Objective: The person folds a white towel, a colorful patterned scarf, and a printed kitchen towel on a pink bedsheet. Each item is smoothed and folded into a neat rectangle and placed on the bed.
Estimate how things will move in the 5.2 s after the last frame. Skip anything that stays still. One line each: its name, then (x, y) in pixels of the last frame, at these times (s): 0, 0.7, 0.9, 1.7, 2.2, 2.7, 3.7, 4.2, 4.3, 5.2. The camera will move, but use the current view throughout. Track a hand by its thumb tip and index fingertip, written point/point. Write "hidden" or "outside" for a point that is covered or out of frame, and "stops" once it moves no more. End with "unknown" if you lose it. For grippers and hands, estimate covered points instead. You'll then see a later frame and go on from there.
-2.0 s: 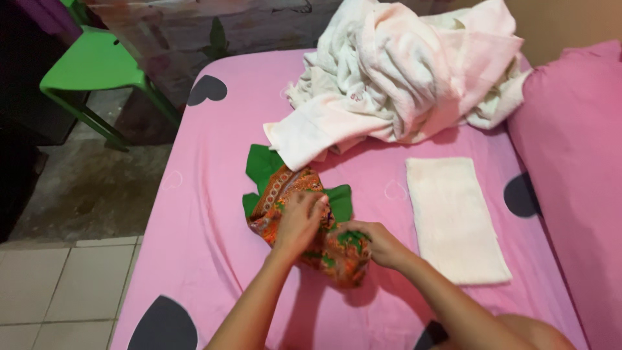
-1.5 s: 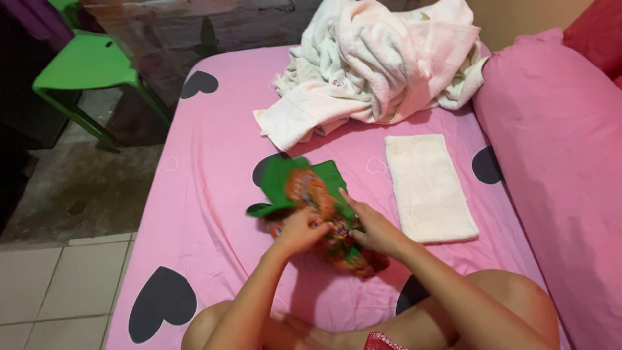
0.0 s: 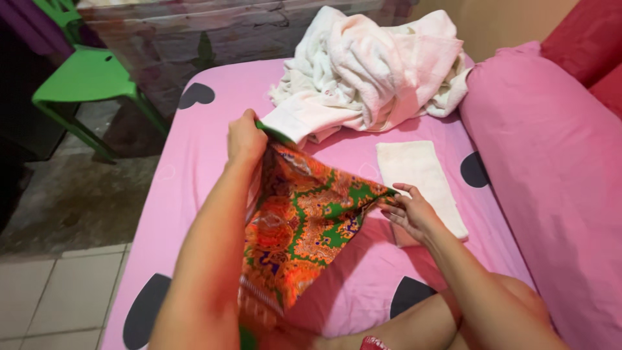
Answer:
green and orange patterned scarf: (296, 219) (305, 217) (308, 215) (311, 217) (310, 222) (328, 203) (273, 91) (290, 186) (289, 200) (278, 217)
left hand: (256, 130)/(257, 121) (238, 238)/(220, 226) (232, 231)/(219, 210) (288, 208)/(286, 202) (303, 235)/(305, 224) (273, 252)/(262, 239) (257, 115)/(242, 97) (174, 248)/(179, 246) (173, 272)/(177, 267) (189, 207)/(184, 202)
right hand: (399, 195)/(396, 187) (369, 219)/(365, 197) (362, 225)/(358, 210) (319, 213)/(319, 212) (335, 217)/(332, 191) (431, 145)/(429, 137) (368, 108)/(371, 101) (434, 170)/(427, 171) (432, 174)/(426, 176) (366, 172)/(358, 167)

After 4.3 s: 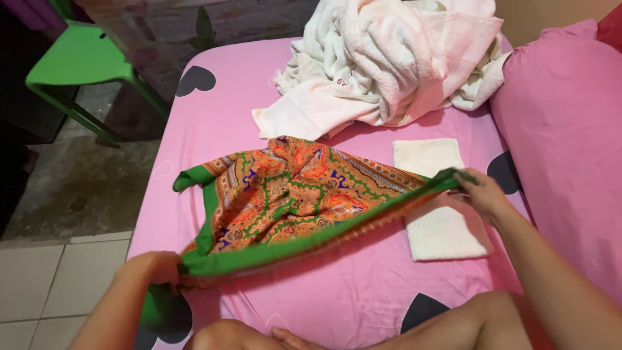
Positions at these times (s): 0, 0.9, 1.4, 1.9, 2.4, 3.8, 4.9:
green and orange patterned scarf: (296, 204) (285, 224) (278, 222) (296, 241) (295, 227) (288, 206) (281, 213)
crumpled white towel: (306, 110) (306, 110) (306, 110) (306, 110) (287, 51) (325, 55) (325, 55)
left hand: (175, 281)/(179, 274) (189, 212)/(184, 207) (210, 238)/(182, 224) (214, 217)/(194, 208) (239, 212)/(222, 184) (187, 146)/(180, 145) (149, 271)/(152, 276)
right hand: (457, 175)/(449, 177) (382, 174)/(373, 168) (350, 198)/(353, 169) (345, 179)/(343, 160) (317, 52)/(308, 52) (358, 139)/(365, 138) (412, 229)/(417, 229)

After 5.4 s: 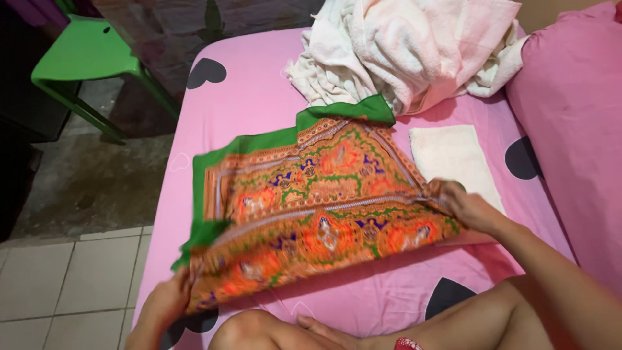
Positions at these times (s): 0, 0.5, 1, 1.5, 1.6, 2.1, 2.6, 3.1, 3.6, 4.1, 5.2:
green and orange patterned scarf: (311, 204) (312, 227) (306, 217) (303, 205) (303, 208) (300, 217) (310, 215) (312, 214) (312, 218) (307, 218) (282, 167)
left hand: (189, 279)/(187, 276) (181, 228)/(170, 233) (191, 193)/(185, 200) (158, 157)/(152, 155) (173, 161)/(162, 152) (187, 251)/(177, 238) (177, 263)/(169, 251) (153, 296)/(151, 293) (168, 291)/(145, 290) (190, 247)/(180, 236) (124, 181)/(120, 183)
right hand: (446, 201)/(446, 197) (424, 225)/(424, 221) (369, 149)/(368, 139) (384, 121)/(401, 113) (379, 126)/(398, 109) (416, 212)/(416, 207) (442, 228)/(442, 221) (445, 206)/(434, 195) (432, 215)/(426, 203) (455, 220)/(436, 211) (409, 101)/(414, 97)

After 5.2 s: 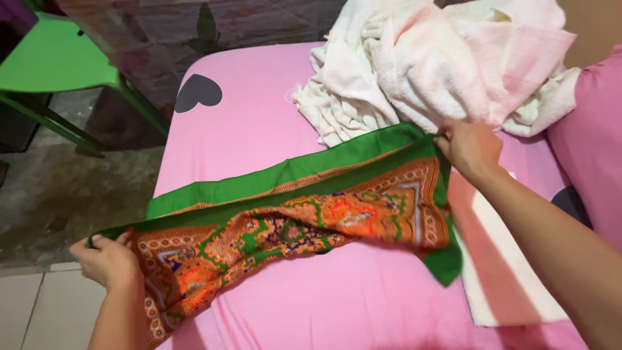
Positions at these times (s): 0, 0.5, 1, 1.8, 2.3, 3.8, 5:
green and orange patterned scarf: (292, 219) (289, 219) (286, 212) (311, 253) (312, 255) (328, 284) (320, 266)
left hand: (99, 234)/(95, 235) (133, 300)/(126, 302) (127, 325)/(117, 327) outside outside (128, 339)/(123, 327) (143, 254)/(136, 253)
right hand: (441, 144)/(446, 138) (422, 226)/(432, 201) (438, 248)/(444, 253) (524, 222)/(522, 219) (511, 239)/(513, 237) (493, 211)/(488, 193) (431, 143)/(434, 139)

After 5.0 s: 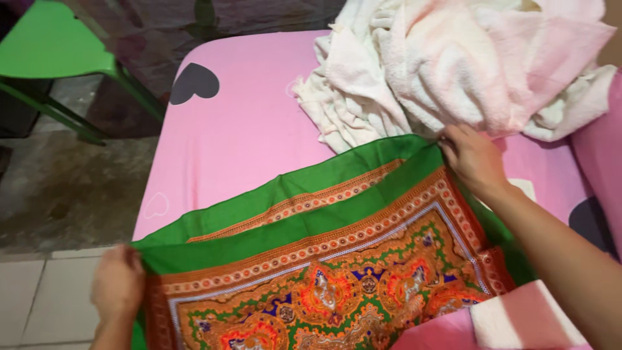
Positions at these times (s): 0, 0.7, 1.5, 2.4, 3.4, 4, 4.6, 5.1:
green and orange patterned scarf: (321, 272) (318, 269) (331, 229) (309, 214) (325, 268) (324, 266) (340, 276) (334, 270)
left hand: (137, 255)/(131, 253) (133, 241)/(119, 240) (284, 195)/(279, 188) (325, 206)/(322, 184) (553, 333)/(564, 308) (523, 336)/(519, 323) (299, 249)/(300, 248) (192, 233)/(191, 214)
right hand: (442, 145)/(444, 140) (430, 142)/(422, 133) (430, 142)/(435, 133) (438, 132)/(444, 124) (452, 153)/(455, 142) (471, 156)/(475, 146) (370, 196)/(368, 190) (336, 192)/(338, 185)

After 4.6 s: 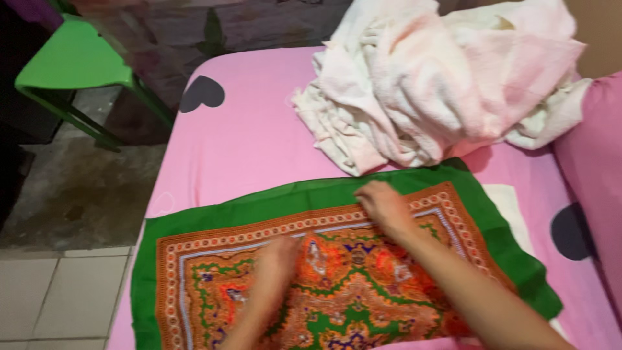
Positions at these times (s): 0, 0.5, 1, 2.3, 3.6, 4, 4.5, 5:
left hand: (293, 246)/(294, 245) (197, 226)/(197, 209) (174, 250)/(165, 239) (157, 243)/(149, 244) (188, 335)/(159, 323) outside outside outside
right hand: (361, 199)/(360, 194) (331, 195)/(333, 189) (324, 212)/(327, 190) unknown

